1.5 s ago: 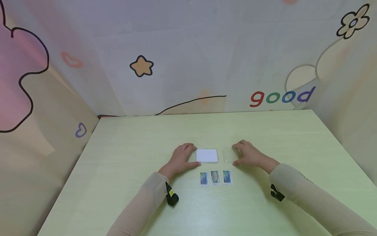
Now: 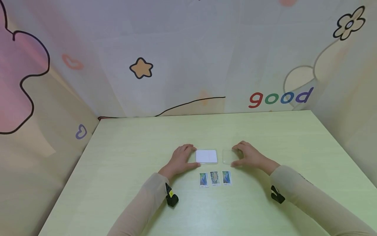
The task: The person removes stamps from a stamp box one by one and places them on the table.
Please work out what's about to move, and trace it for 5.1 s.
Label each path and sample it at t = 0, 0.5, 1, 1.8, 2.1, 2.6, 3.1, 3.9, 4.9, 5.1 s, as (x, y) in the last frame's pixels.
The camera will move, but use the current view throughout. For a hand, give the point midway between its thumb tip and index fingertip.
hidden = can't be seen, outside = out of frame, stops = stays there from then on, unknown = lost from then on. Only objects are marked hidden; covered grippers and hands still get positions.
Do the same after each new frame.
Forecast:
clear plastic box lid: (232, 156) (230, 156) (226, 156) (219, 155) (218, 155) (213, 155) (209, 154) (206, 155) stops
right hand: (231, 155) (229, 152) (225, 152) (219, 149) (217, 150) (212, 150) (209, 151) (205, 153) stops

